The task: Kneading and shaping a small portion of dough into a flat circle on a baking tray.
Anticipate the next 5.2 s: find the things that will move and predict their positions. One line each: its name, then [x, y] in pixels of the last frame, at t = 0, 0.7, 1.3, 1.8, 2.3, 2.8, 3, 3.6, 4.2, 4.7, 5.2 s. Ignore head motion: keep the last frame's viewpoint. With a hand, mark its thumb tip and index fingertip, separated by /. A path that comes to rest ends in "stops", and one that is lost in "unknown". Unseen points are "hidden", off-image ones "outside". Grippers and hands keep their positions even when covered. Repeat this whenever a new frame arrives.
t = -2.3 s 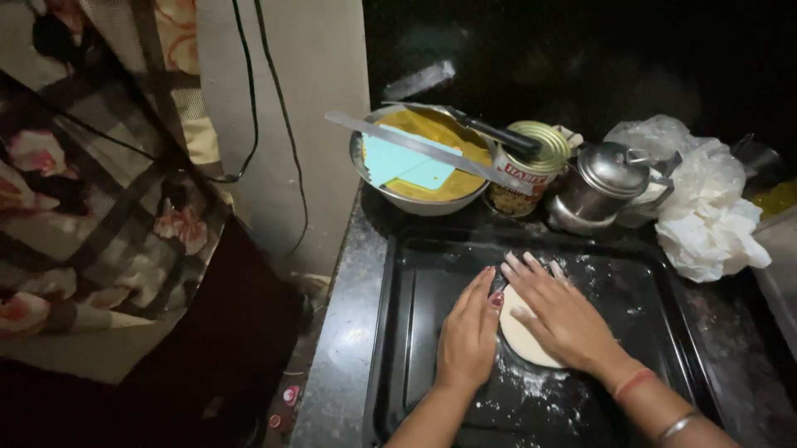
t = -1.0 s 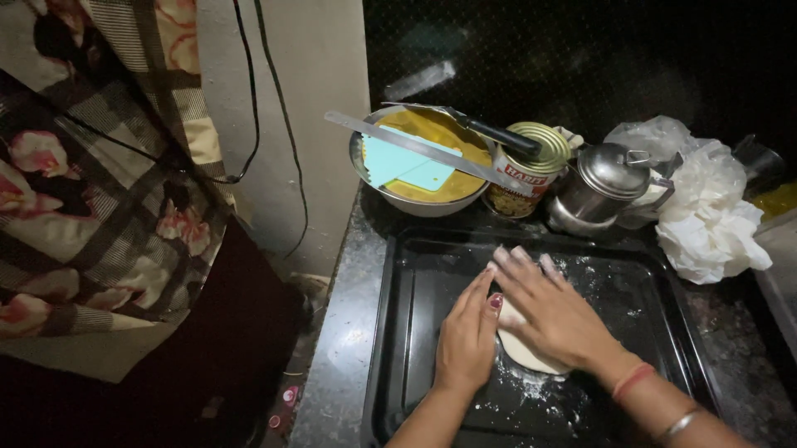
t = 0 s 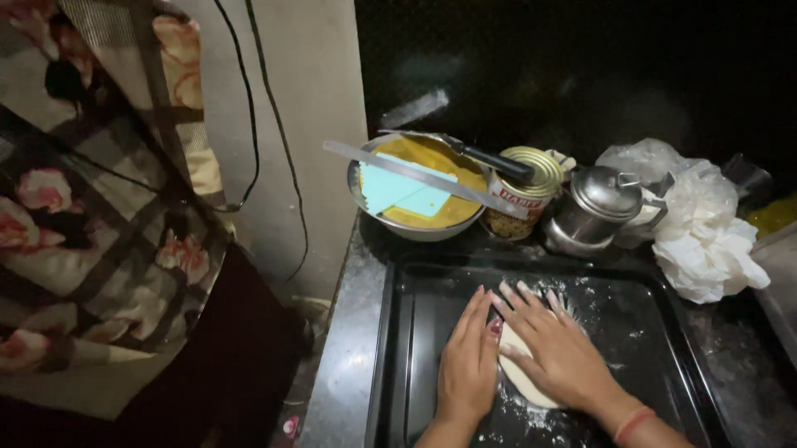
flat round piece of dough: [536, 361] [545, 351] [540, 354] [542, 358] [540, 357] [547, 356] [547, 362] [541, 341] [536, 342] [535, 350] [549, 352]
left hand: [491, 326]/[488, 292] [494, 324]/[487, 293] [492, 327]/[488, 295] [493, 326]/[488, 296] [490, 327]/[486, 293] [492, 324]/[487, 292] [494, 323]/[486, 292] [492, 326]/[486, 295] [499, 328]/[493, 299] [565, 368]/[532, 315] [586, 391]/[541, 323]
right hand: [503, 349]/[498, 295] [510, 318]/[531, 281] [521, 321]/[519, 292] [519, 313]/[532, 278] [517, 322]/[530, 281] [545, 333]/[564, 318] [546, 356]/[558, 327] [530, 379]/[527, 328] [547, 335]/[550, 300] [564, 368]/[561, 322] [558, 364]/[555, 320]

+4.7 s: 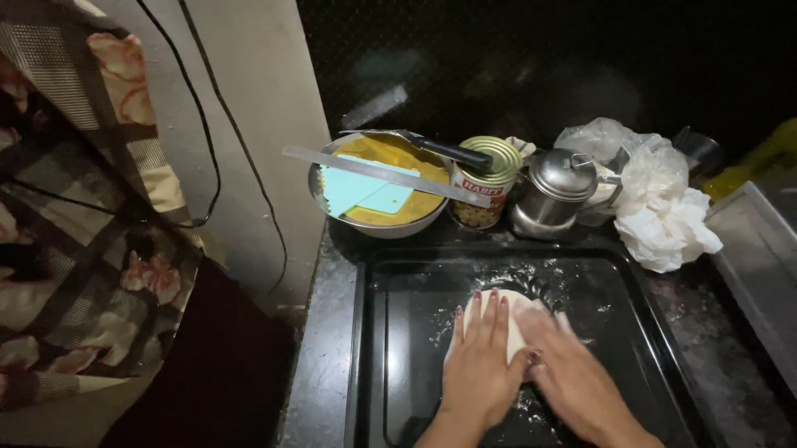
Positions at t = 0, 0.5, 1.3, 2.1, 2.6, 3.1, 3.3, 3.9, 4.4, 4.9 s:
flat round piece of dough: [504, 336] [517, 336] [521, 334] [523, 318] [532, 339] [535, 335] [526, 337] stops
left hand: [533, 351]/[499, 302] [553, 372]/[507, 309] [556, 356]/[506, 303] [448, 313]/[457, 288] [480, 318]/[480, 289] [443, 314]/[448, 285] [453, 315]/[451, 285] [465, 321]/[458, 290] [466, 321]/[459, 291] [472, 325]/[465, 295]
right hand: [532, 351]/[527, 307] [527, 348]/[522, 305] [521, 347]/[512, 296] [531, 296]/[531, 285] [518, 367]/[511, 313] [509, 379]/[495, 319] [512, 353]/[485, 318] [528, 420]/[496, 350] [519, 396]/[493, 327] [505, 371]/[503, 306]

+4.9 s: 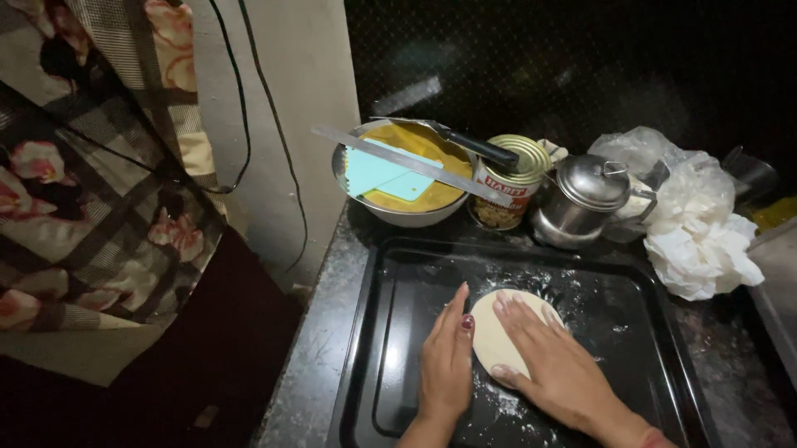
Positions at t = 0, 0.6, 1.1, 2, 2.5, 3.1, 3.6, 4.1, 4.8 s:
flat round piece of dough: [516, 337] [515, 336] [522, 334] [521, 338] [520, 340] [521, 335] [525, 337] [521, 339] [502, 325]
left hand: [464, 316]/[462, 285] [465, 313]/[462, 284] [467, 314]/[466, 283] [459, 311]/[462, 286] [461, 311]/[463, 286] [462, 314]/[465, 285] [463, 310]/[465, 284] [463, 316]/[465, 286] [445, 305]/[447, 280]
right hand: [494, 369]/[501, 303] [530, 341]/[521, 292] [518, 382]/[529, 314] [482, 377]/[491, 306] [502, 348]/[502, 296] [527, 398]/[534, 321] [509, 412]/[506, 337] [515, 313]/[532, 291] [487, 357]/[490, 301]

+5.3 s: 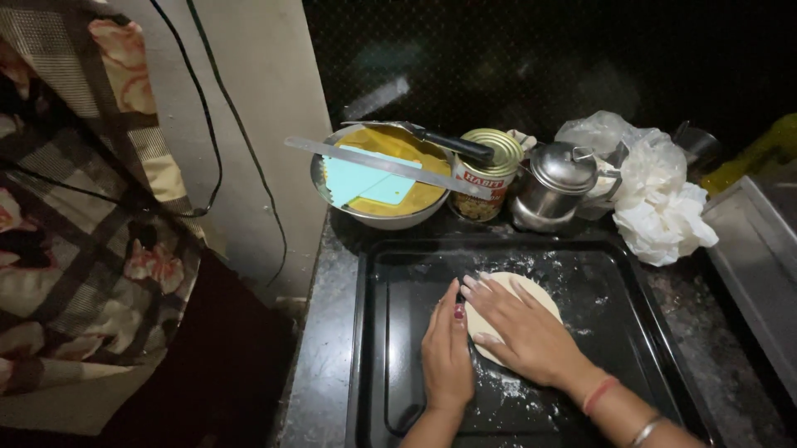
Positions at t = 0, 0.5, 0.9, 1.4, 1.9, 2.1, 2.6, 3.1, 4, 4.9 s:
flat round piece of dough: [512, 322] [508, 323] [510, 329] [511, 323] [510, 325] [511, 329] [507, 332] [507, 334] [526, 311] [526, 311]
left hand: [456, 310]/[454, 282] [461, 313]/[459, 285] [449, 306]/[452, 288] [424, 290]/[433, 276] [430, 293]/[438, 277] [435, 296]/[441, 278] [439, 294]/[445, 278] [443, 294]/[449, 279] [507, 259]/[508, 247] [635, 105]/[652, 131]
right hand: [476, 339]/[468, 290] [483, 318]/[491, 274] [512, 299]/[530, 271] [535, 311]/[543, 293] [473, 346]/[469, 299] [472, 341]/[478, 291] [466, 335]/[469, 281] [473, 336]/[468, 283] [551, 250]/[530, 240] [634, 158]/[636, 159]

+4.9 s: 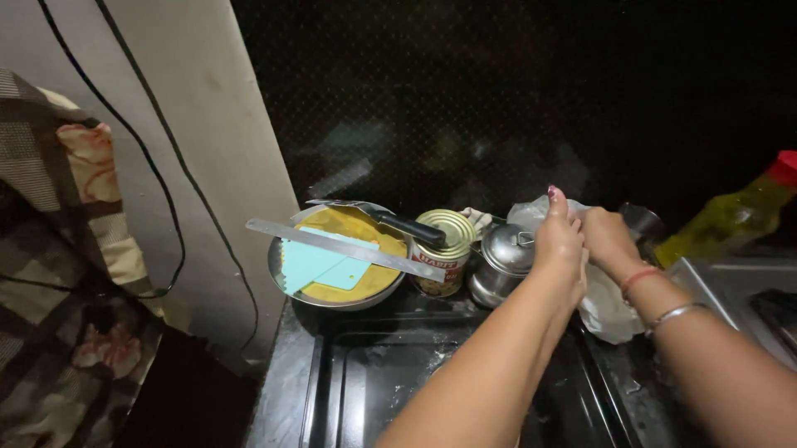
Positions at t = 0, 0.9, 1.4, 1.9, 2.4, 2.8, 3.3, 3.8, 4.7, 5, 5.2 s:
flat round piece of dough: [444, 415] [444, 415] [444, 415] [453, 424] [445, 425] [437, 414] [423, 425] [418, 430] [424, 437] [422, 441] [412, 440]
left hand: [554, 190]/[578, 209] [552, 194]/[583, 213] [397, 349]/[414, 345] [381, 397]/[392, 375] [363, 383]/[385, 367] [355, 369]/[427, 384] [378, 402]/[383, 392] [433, 389]/[418, 364] [441, 423]/[437, 388] [432, 427]/[435, 395] [422, 425]/[431, 402]
right hand: [570, 232]/[573, 231] [597, 220]/[595, 226] [497, 372]/[499, 357] [461, 397]/[481, 355] [456, 411]/[463, 390] [467, 385]/[469, 371] [490, 383]/[492, 369] [521, 289]/[520, 272] [560, 243]/[570, 238] [565, 281]/[564, 269] [498, 366]/[496, 354]

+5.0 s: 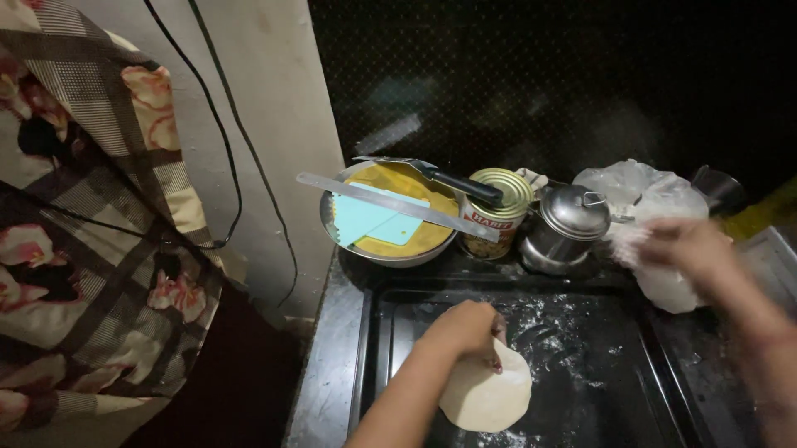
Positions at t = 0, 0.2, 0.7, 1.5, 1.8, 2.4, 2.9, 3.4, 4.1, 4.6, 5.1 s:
flat round piece of dough: [486, 386] [481, 383] [483, 380] [481, 375] [482, 371] [520, 370] [520, 387] [518, 382] [516, 389] stops
left hand: [494, 375]/[496, 346] [488, 371]/[497, 351] [493, 362]/[501, 341] [437, 317]/[446, 312] [440, 331]/[443, 314] [451, 340]/[448, 322] [452, 341]/[448, 324] stops
right hand: [637, 244]/[637, 232] [562, 323]/[560, 313] [576, 301]/[568, 296] [520, 336]/[529, 311] [494, 364]/[505, 348] [493, 398]/[484, 344] [478, 379]/[489, 329] [483, 364]/[500, 316] [495, 391]/[483, 341] [488, 394]/[476, 343] [483, 389]/[473, 337]

